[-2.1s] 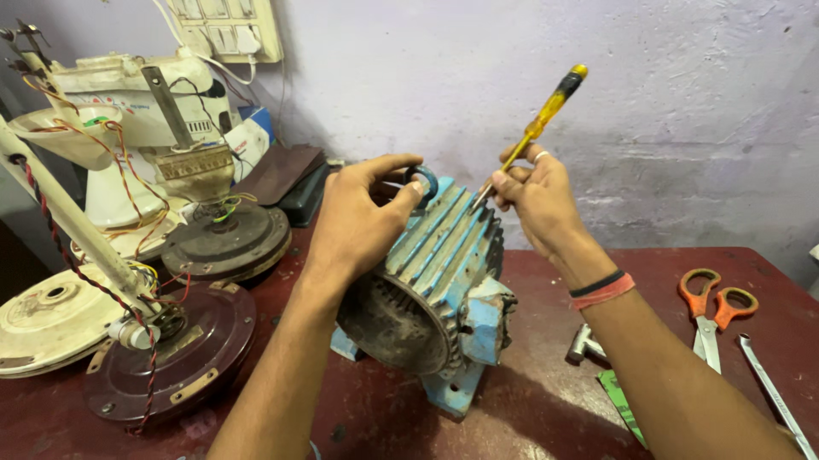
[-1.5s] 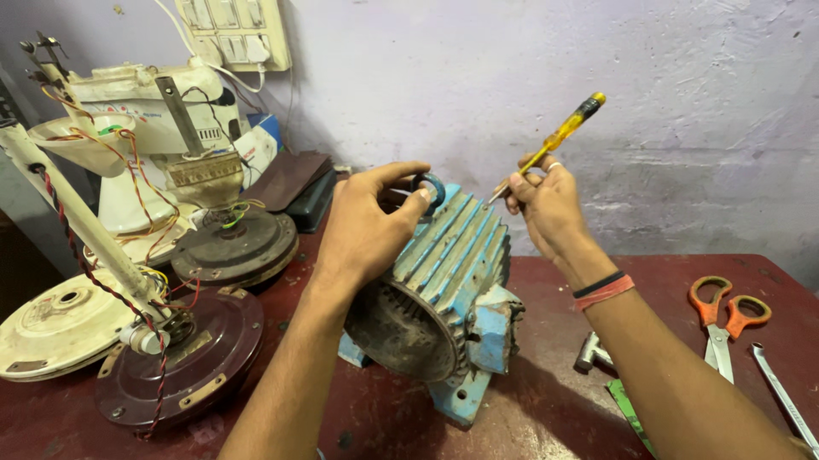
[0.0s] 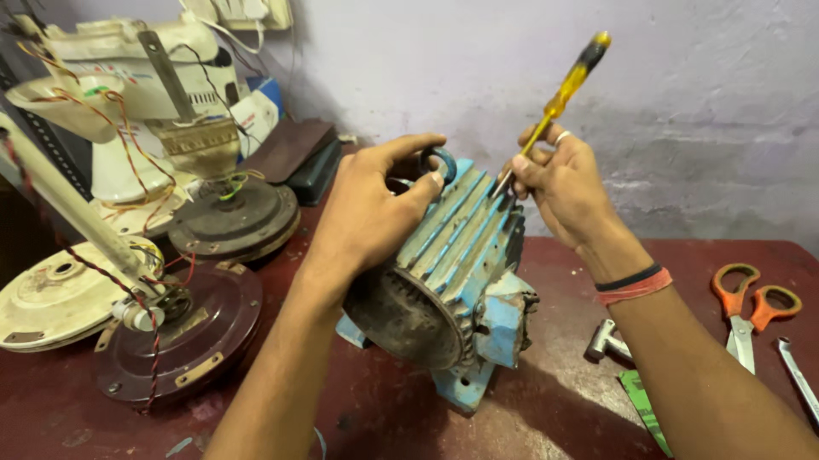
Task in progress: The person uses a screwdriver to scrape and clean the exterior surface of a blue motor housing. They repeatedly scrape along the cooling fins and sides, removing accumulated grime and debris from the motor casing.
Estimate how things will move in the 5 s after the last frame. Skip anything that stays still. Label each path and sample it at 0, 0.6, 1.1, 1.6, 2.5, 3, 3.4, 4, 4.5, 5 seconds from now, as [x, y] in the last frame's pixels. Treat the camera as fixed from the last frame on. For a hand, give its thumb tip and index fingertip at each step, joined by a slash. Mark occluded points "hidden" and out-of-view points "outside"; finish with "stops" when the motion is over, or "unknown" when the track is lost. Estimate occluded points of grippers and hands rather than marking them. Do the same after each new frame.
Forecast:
yellow and black screwdriver: [553, 110] [576, 92] [569, 97] [560, 105] [563, 89] [540, 95] [549, 81] [553, 87] [584, 101] [564, 105]
left hand: [433, 177]/[441, 138] [435, 161]/[438, 116] [427, 142]/[440, 103] [428, 144]/[439, 97] stops
right hand: [520, 157]/[526, 139] [528, 148]/[538, 126] [524, 152]/[530, 131] [520, 158]/[527, 139] [521, 153]/[530, 132] [510, 155]/[516, 135] [513, 153]/[519, 132] [516, 154]/[521, 132] [530, 165]/[537, 145] [518, 161]/[526, 136]

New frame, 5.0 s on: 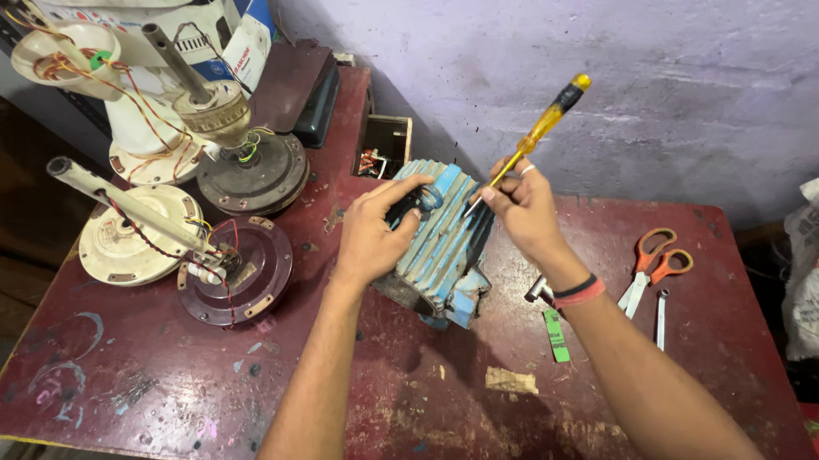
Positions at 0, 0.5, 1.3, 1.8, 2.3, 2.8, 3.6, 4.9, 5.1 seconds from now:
yellow and black screwdriver: [527, 143] [518, 152] [530, 125] [622, 230] [598, 302] [482, 319] [412, 296] [406, 287] [414, 290]
left hand: [414, 212]/[426, 176] [412, 211]/[426, 177] [416, 214]/[429, 178] [414, 209]/[425, 174] [413, 209]/[427, 178] [400, 229]/[403, 204] [433, 312]/[422, 293] [414, 296]/[418, 281] [419, 304]/[423, 288]
right hand: [487, 184]/[495, 165] [480, 190]/[487, 172] [489, 180]/[497, 164] [566, 244]/[574, 240] [588, 302]/[580, 301] [461, 289]/[465, 272] [445, 301]/[443, 267] [521, 206]/[515, 215] [468, 144]/[464, 153]

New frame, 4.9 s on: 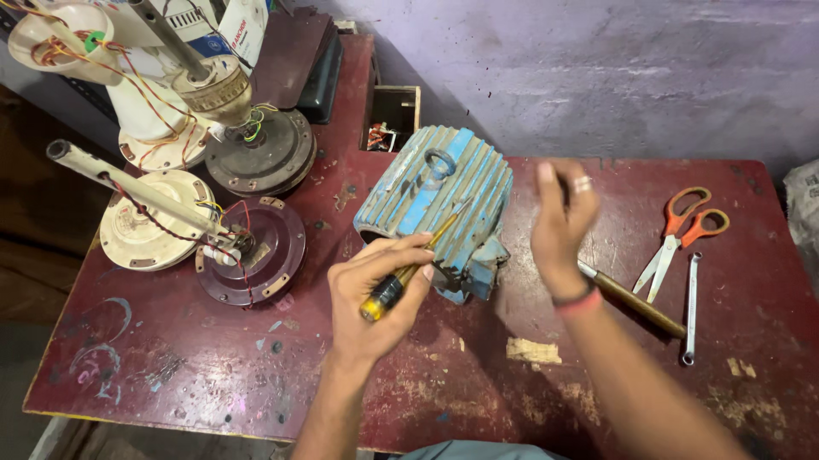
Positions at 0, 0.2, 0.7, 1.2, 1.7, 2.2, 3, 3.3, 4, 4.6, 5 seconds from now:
yellow and black screwdriver: [413, 262] [423, 265] [422, 279] [417, 263] [418, 245] [419, 245] [425, 238] [419, 247] [419, 252] [434, 221] [427, 221]
left hand: [423, 271]/[426, 255] [428, 280]/[432, 263] [426, 289]/[430, 273] [427, 273]/[428, 258] [425, 259]/[426, 245] [429, 254]/[432, 243] [432, 248]/[438, 235] [429, 255]/[434, 244] [430, 259]/[431, 247] [441, 230]/[445, 217] [435, 229]/[438, 216]
right hand: [544, 168]/[536, 178] [481, 100]/[478, 111] [479, 118]/[483, 142] [483, 114]/[479, 135] [490, 109]/[484, 133] [488, 111]/[483, 132] [485, 110]/[481, 129] [486, 108]/[482, 126] [491, 103]/[483, 127] [533, 82]/[489, 120] [527, 83]/[488, 120]

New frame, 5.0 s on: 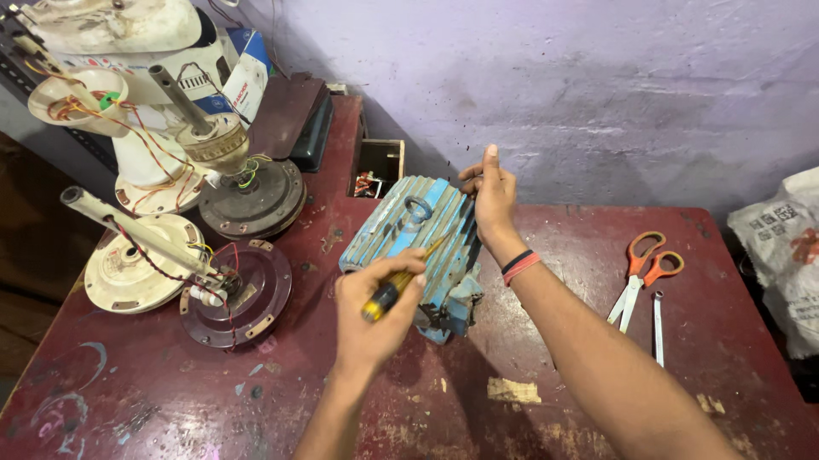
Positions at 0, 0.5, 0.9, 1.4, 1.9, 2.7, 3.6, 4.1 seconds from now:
yellow and black screwdriver: [412, 268] [420, 262] [410, 270] [417, 261] [429, 249] [512, 198] [501, 120] [489, 120]
left hand: [419, 276]/[422, 264] [427, 270]/[428, 258] [414, 282]/[419, 268] [426, 267]/[428, 255] [435, 260]/[438, 246] [452, 253]/[443, 198] [458, 247]/[413, 188] [459, 246]/[413, 198]
right hand: [496, 150]/[465, 179] [493, 150]/[463, 179] [493, 150]/[463, 180] [492, 150]/[463, 180] [492, 150]/[463, 180] [486, 201]/[485, 199] [474, 162]/[494, 148] [469, 164]/[482, 152]

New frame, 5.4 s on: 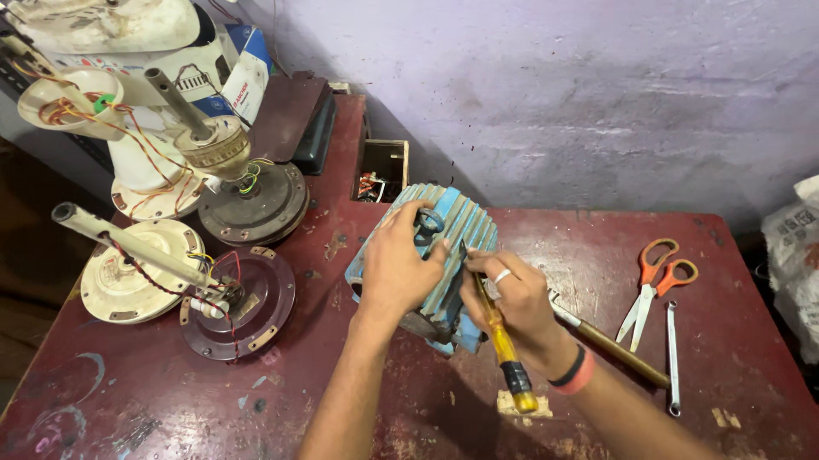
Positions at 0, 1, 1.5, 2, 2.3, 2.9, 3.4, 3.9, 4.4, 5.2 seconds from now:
yellow and black screwdriver: [494, 321] [479, 302] [460, 279] [459, 282] [439, 282] [455, 285] [428, 313] [428, 328] [442, 304] [443, 326]
left hand: [446, 241]/[428, 206] [442, 233]/[426, 205] [433, 238]/[419, 202] [474, 308]/[454, 282] [449, 296]/[436, 272] [425, 208]/[415, 188] [434, 209]/[425, 208] stops
right hand: [471, 278]/[476, 266] [467, 257]/[469, 246] [473, 260]/[465, 243] [456, 260]/[464, 243] [454, 281]/[451, 249] [471, 284]/[452, 264] [451, 300]/[432, 289] [450, 307]/[431, 297] [447, 309]/[435, 297] [461, 301]/[447, 285]

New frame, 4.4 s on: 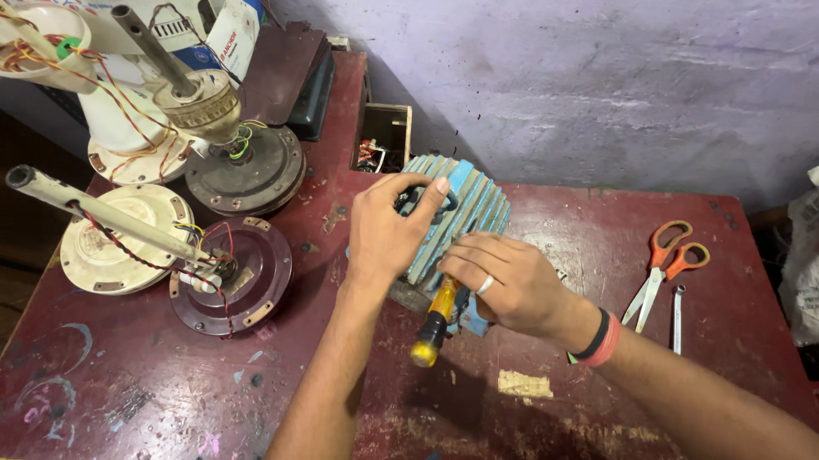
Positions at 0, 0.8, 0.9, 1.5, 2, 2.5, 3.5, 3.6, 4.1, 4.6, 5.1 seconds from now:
yellow and black screwdriver: [449, 286] [449, 310] [468, 261] [486, 240] [461, 268] [463, 264] [434, 284] [426, 312] [431, 294] [441, 274] [433, 293]
right hand: [455, 292]/[442, 279] [470, 284]/[456, 266] [472, 279]/[460, 265] [484, 249]/[474, 236] [486, 249]/[473, 238] [480, 258]/[460, 252] [455, 284]/[439, 271] [450, 282]/[433, 276] [456, 288]/[436, 275] [455, 285]/[438, 267] [459, 273]/[440, 261]

